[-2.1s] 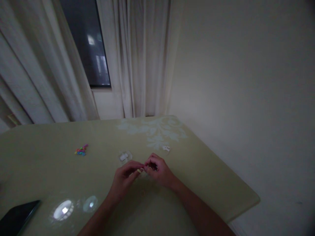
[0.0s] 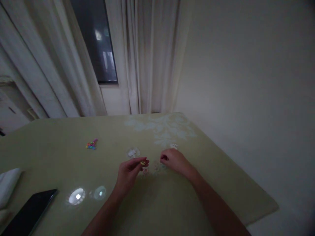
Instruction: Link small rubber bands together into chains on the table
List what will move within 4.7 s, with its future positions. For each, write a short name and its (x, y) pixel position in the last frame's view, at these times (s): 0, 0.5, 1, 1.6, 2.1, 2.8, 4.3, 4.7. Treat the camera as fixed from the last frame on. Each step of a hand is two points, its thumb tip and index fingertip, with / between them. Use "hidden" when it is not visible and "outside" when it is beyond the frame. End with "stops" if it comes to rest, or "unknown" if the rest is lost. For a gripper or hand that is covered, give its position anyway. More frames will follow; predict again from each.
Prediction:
right hand: (162, 160)/(161, 162) (155, 167)/(155, 166) (154, 168)/(155, 166) (155, 166)/(155, 165) (150, 166)/(152, 166) (157, 171)/(155, 169) (161, 165)/(159, 164) (159, 173)/(157, 172)

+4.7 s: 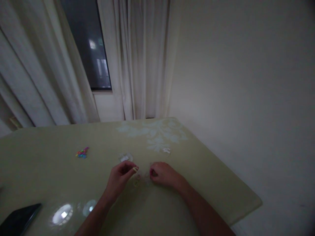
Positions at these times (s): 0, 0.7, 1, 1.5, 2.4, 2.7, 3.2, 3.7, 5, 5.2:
bunch of yellow rubber bands: (135, 169) (141, 174) (131, 166) (132, 165) (137, 170) (139, 172) stops
left hand: (137, 167)/(136, 168) (142, 173)/(144, 171) (134, 164)/(134, 162) (135, 164)/(132, 163) (139, 169)/(141, 167) (140, 171)/(141, 170) (142, 172)/(142, 172) (141, 170)/(140, 169) (142, 170)/(143, 166) (142, 169)/(143, 166)
right hand: (152, 177)/(151, 177) (143, 173)/(143, 173) (141, 175)/(139, 174) (139, 188)/(139, 183) (147, 165)/(149, 166) (145, 170)/(146, 170) (143, 171)/(145, 171) (140, 173)/(140, 170) (143, 171)/(143, 171) (143, 170)/(142, 171)

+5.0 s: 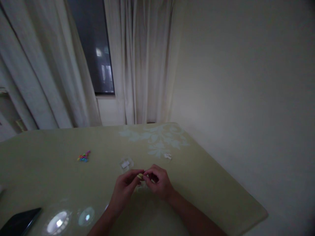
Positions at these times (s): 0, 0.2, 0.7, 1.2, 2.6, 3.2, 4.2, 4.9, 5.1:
bunch of yellow rubber bands: (140, 176) (140, 176) (140, 175) (140, 179) (142, 182) (143, 182) hidden hidden (146, 173)
left hand: (143, 175)/(144, 172) (143, 175)/(144, 172) (143, 174)/(145, 170) (142, 177)/(144, 176) (142, 179)/(144, 180) (144, 181)/(146, 180) (145, 182)/(150, 182) (142, 182)/(150, 179) (137, 179)/(148, 172)
right hand: (144, 177)/(143, 177) (144, 176)/(143, 177) (142, 179)/(142, 176) (142, 177)/(141, 174) (145, 181)/(140, 180) (146, 186)/(142, 181) (141, 187)/(143, 184) (144, 184)/(144, 183) (142, 177)/(143, 176)

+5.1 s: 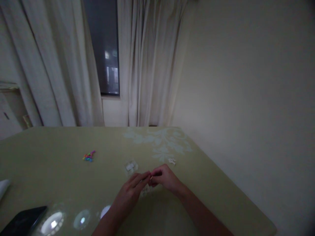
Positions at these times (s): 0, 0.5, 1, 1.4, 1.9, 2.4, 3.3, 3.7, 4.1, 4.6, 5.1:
bunch of yellow rubber bands: (151, 178) hidden hidden hidden (133, 167) stops
left hand: (142, 183)/(153, 176) (130, 171)/(124, 159) (129, 171)/(125, 160) (131, 175)/(130, 166) (142, 189)/(143, 192) (142, 185)/(142, 188) (138, 188)/(140, 187) (138, 188)/(139, 188) (140, 186)/(140, 187) (145, 186)/(144, 186) (146, 184)/(146, 184)
right hand: (147, 181)/(147, 181) (131, 161)/(130, 160) (127, 165)/(126, 165) (142, 162)/(141, 162) (149, 185)/(150, 182) (148, 187)/(148, 186) (145, 210)/(145, 207) (147, 212)/(145, 212) (142, 219)/(143, 208) (147, 191)/(148, 188) (144, 186)/(145, 185)

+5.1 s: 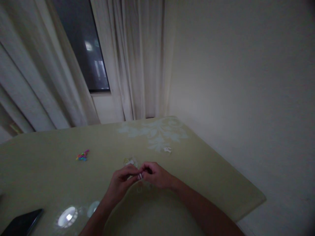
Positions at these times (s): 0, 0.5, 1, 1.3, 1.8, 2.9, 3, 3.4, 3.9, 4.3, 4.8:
bunch of white rubber bands: (140, 176) (134, 167) (136, 169) (137, 170) (139, 171) (134, 167) (134, 168) (140, 172) (139, 172) (139, 170) (138, 169)
left hand: (140, 175)/(140, 175) (136, 167)/(135, 165) (137, 169)/(138, 166) (138, 171)/(141, 166) (138, 172)/(139, 170) (135, 167)/(134, 165) (135, 168)/(135, 165) (140, 172)/(141, 171) (140, 171)/(142, 169) (141, 170)/(141, 169) (141, 169)/(141, 164)
right hand: (139, 177)/(140, 176) (140, 177)/(139, 176) (143, 165)/(145, 167) (141, 166)/(142, 168) (139, 168)/(141, 170) (156, 165)/(155, 165) (156, 164)/(155, 164) (144, 165)/(145, 165) (140, 169)/(142, 170) (141, 168)/(142, 169) (139, 168)/(139, 169)

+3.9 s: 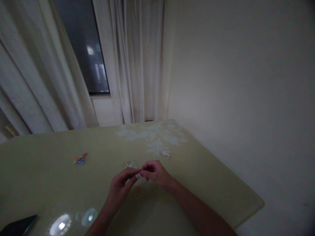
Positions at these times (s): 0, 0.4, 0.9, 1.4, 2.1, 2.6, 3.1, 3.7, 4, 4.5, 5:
bunch of white rubber bands: (138, 176) (138, 174) (137, 173) (138, 173) (131, 160) (130, 164) stops
left hand: (139, 175)/(140, 172) (140, 174)/(140, 172) (139, 173)/(140, 168) (140, 173)/(141, 170) (129, 172)/(125, 160) (130, 173)/(127, 163) (140, 182)/(142, 185) (143, 178)/(144, 177) (143, 177)/(144, 175) (142, 175)/(141, 176) (141, 173)/(140, 174)
right hand: (139, 173)/(141, 174) (140, 172)/(140, 173) (138, 172)/(138, 173) (138, 174)/(138, 174) (133, 160)/(133, 160) (139, 164)/(138, 164) (150, 182)/(149, 181) (148, 173)/(150, 174) (144, 177)/(145, 179) (153, 160)/(152, 163) (154, 167)/(154, 168)

